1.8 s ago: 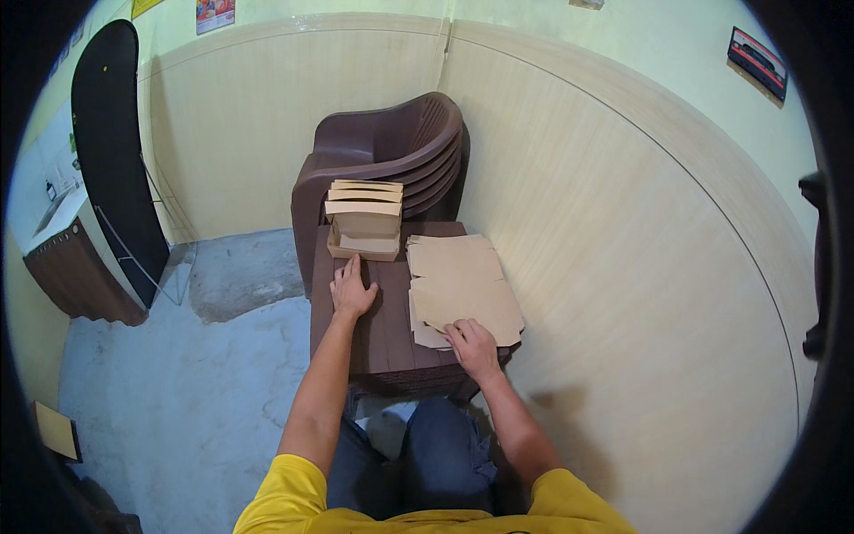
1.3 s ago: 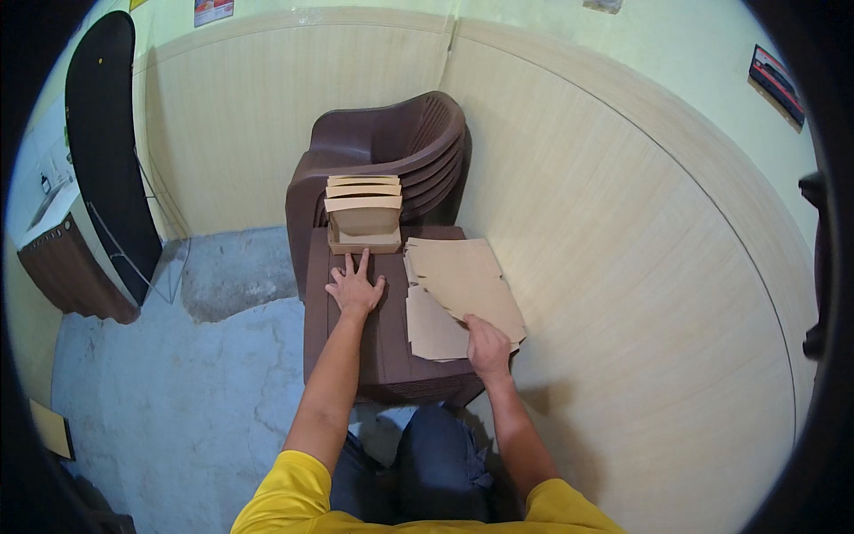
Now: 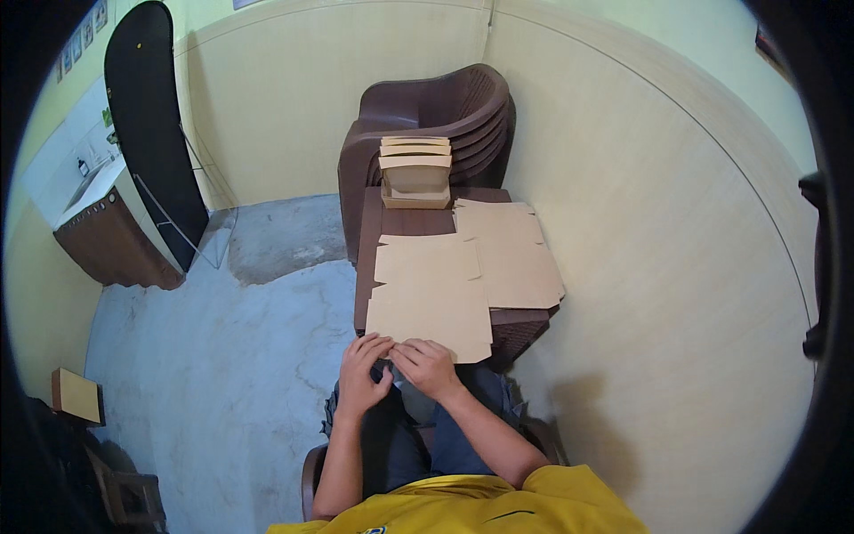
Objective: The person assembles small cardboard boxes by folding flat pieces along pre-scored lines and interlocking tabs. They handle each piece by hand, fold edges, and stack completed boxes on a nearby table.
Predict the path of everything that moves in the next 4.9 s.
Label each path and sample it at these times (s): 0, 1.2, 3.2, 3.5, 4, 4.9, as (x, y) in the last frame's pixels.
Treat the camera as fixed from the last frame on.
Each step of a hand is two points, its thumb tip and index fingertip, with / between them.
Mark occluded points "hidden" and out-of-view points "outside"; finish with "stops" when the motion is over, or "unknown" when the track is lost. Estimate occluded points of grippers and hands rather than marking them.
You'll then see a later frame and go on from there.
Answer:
flat die-cut cardboard box blank: (427, 296) (397, 273) (382, 273) (383, 269) stops
left hand: (387, 368)/(392, 344) (393, 333)/(393, 322) (374, 345)/(367, 323) (382, 346)/(372, 320) (374, 343)/(370, 318) (365, 326)/(350, 304)
right hand: (399, 364)/(395, 351) (434, 328)/(426, 314) (432, 320)/(433, 306) (392, 334)/(389, 316) (413, 319)/(409, 307) (438, 314)/(439, 293)

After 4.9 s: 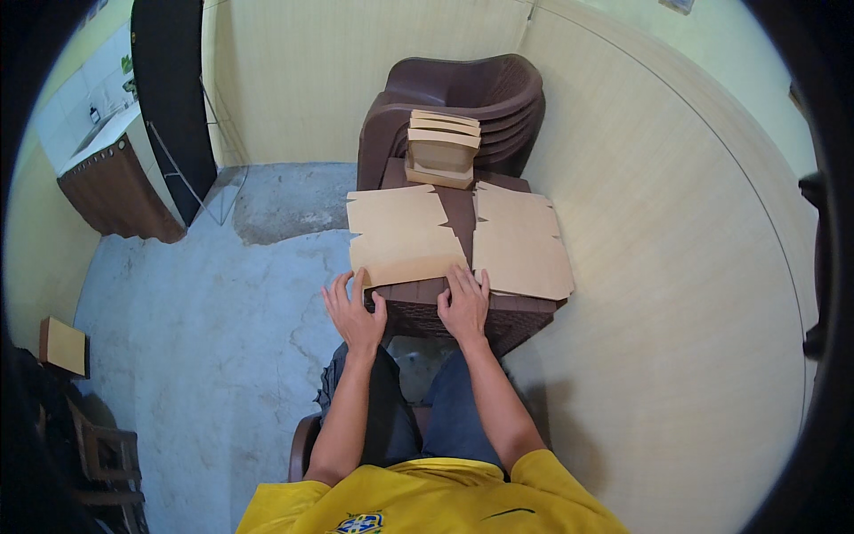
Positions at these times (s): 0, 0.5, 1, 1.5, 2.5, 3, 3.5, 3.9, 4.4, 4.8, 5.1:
flat die-cut cardboard box blank: (403, 235) (378, 246) (361, 280) (356, 283) (354, 286) (362, 271) (367, 274) (365, 268) stops
left hand: (373, 296)/(362, 272) (375, 320)/(369, 314) (422, 321)/(429, 311) (424, 291)/(428, 275) (423, 295)/(423, 284) (414, 298)/(429, 290) (418, 284)/(414, 274) (426, 266)/(426, 252) (424, 268)/(426, 262) stops
right hand: (447, 293)/(451, 272) (434, 294)/(437, 258) (441, 303)/(441, 283) (435, 293)/(441, 289) (442, 292)/(448, 264) (442, 283)/(452, 265) (441, 253)/(449, 241) (449, 257)/(450, 251) (439, 251)/(449, 257) (431, 259)/(447, 259) (436, 260)/(452, 259)

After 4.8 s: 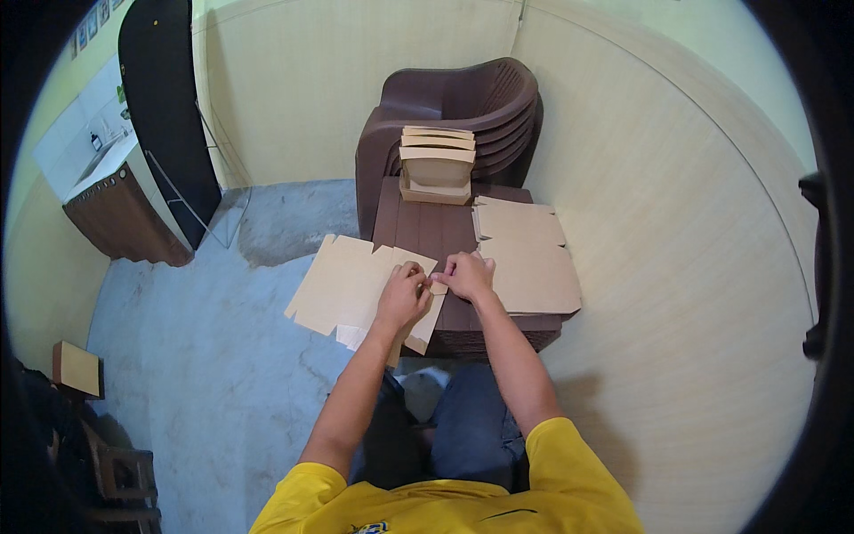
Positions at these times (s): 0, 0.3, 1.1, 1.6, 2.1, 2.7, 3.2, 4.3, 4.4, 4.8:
flat die-cut cardboard box blank: (363, 291) (363, 291) (363, 293) (372, 300) (381, 289) (375, 292) (383, 290) stops
left hand: (427, 290)/(427, 284) (428, 290)/(426, 284) (423, 287)/(424, 283) (414, 280)/(420, 253) (413, 329)/(413, 303) (413, 346)/(420, 317) (415, 338)/(412, 306) (415, 321)/(410, 312) (413, 317)/(409, 309) (411, 314)/(410, 297)
right hand: (431, 280)/(448, 279) (437, 281)/(453, 279) (452, 280)/(464, 276) (451, 283)/(456, 267) (431, 321)/(441, 294) (427, 317)/(436, 291) (461, 317)/(446, 293) (444, 315)/(451, 310) (444, 313)/(452, 311) (445, 310)/(454, 293)

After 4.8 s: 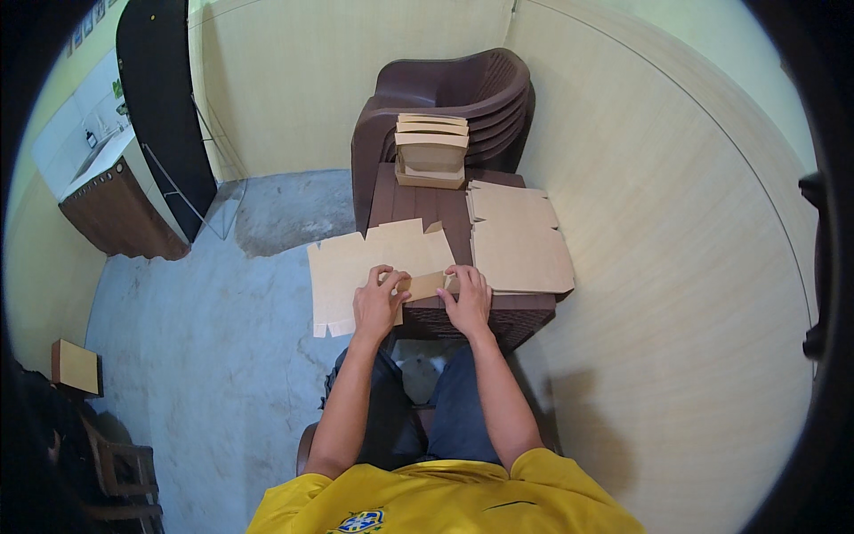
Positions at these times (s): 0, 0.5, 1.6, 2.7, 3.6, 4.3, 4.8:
flat die-cut cardboard box blank: (379, 270) (378, 270) (377, 272) (387, 287) (384, 280) stops
left hand: (407, 295)/(406, 279) (414, 293)/(408, 287) (409, 297)/(404, 277) (400, 266)/(397, 235) (398, 262)/(408, 246) (395, 269)/(408, 251) (392, 270)/(405, 252)
right hand: (441, 291)/(450, 274) (423, 296)/(448, 277) (438, 291)/(454, 265) (428, 266)/(417, 229) (426, 264)/(420, 253) (427, 263)/(425, 232) (443, 263)/(439, 243)

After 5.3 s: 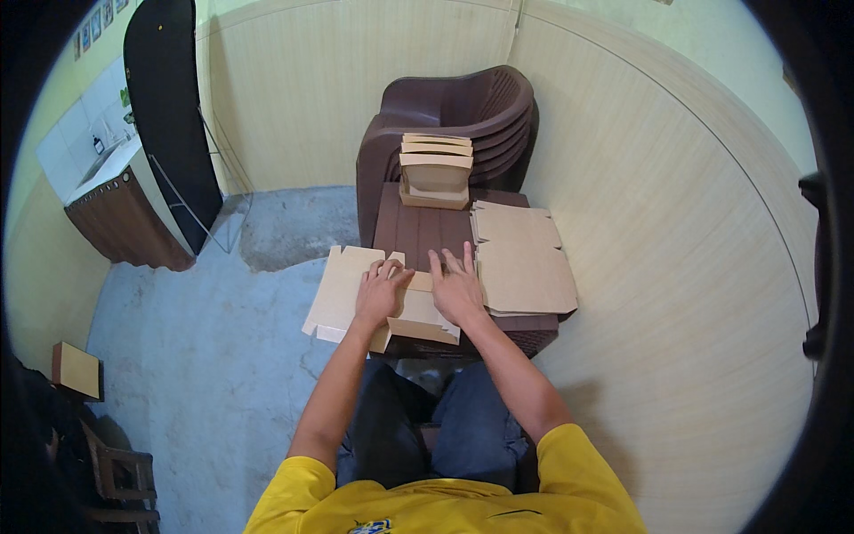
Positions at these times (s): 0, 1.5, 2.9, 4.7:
flat die-cut cardboard box blank: (384, 299) (391, 297) (402, 308) (401, 311)
left hand: (396, 291)/(410, 270) (403, 289)/(391, 258) (432, 314)/(426, 290) (431, 310)/(427, 303)
right hand: (440, 279)/(436, 252) (482, 296)/(479, 279) (440, 299)/(452, 274) (438, 323)/(451, 289)

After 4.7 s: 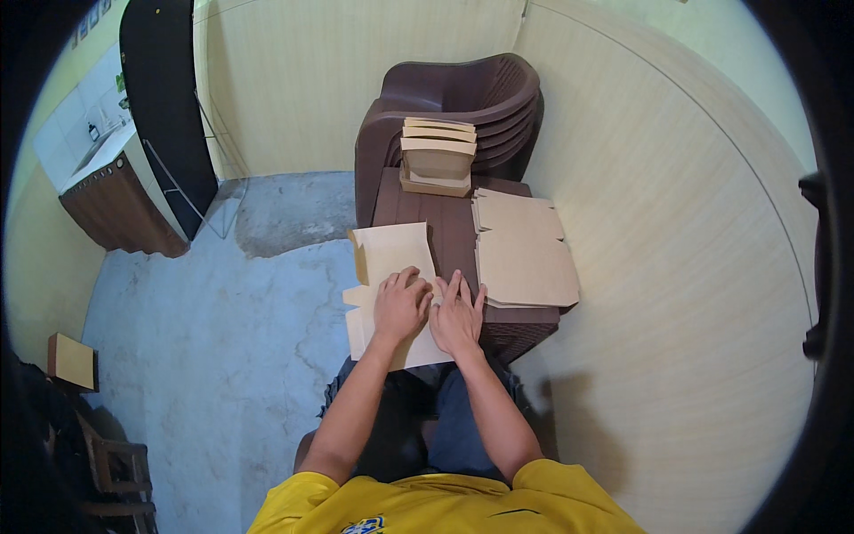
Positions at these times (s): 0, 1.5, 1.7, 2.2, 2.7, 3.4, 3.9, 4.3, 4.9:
flat die-cut cardboard box blank: (399, 296) (402, 268) (402, 264) (400, 265) (401, 267) (401, 267) (404, 269) (403, 266) (404, 261)
left hand: (429, 295)/(425, 289) (398, 299)/(390, 298) (399, 290)/(394, 289) (390, 306)/(396, 298) (384, 311)/(395, 296) (401, 324)/(399, 296) (417, 330)/(416, 308) (416, 316)/(412, 304) (421, 295)/(419, 290)
right hand: (436, 309)/(450, 275) (415, 309)/(416, 293) (411, 299)/(415, 289) (407, 305)/(411, 289) (405, 303)/(418, 277) (429, 294)/(425, 273) (449, 322)/(454, 305) (444, 314)/(448, 309) (445, 302)/(453, 289)

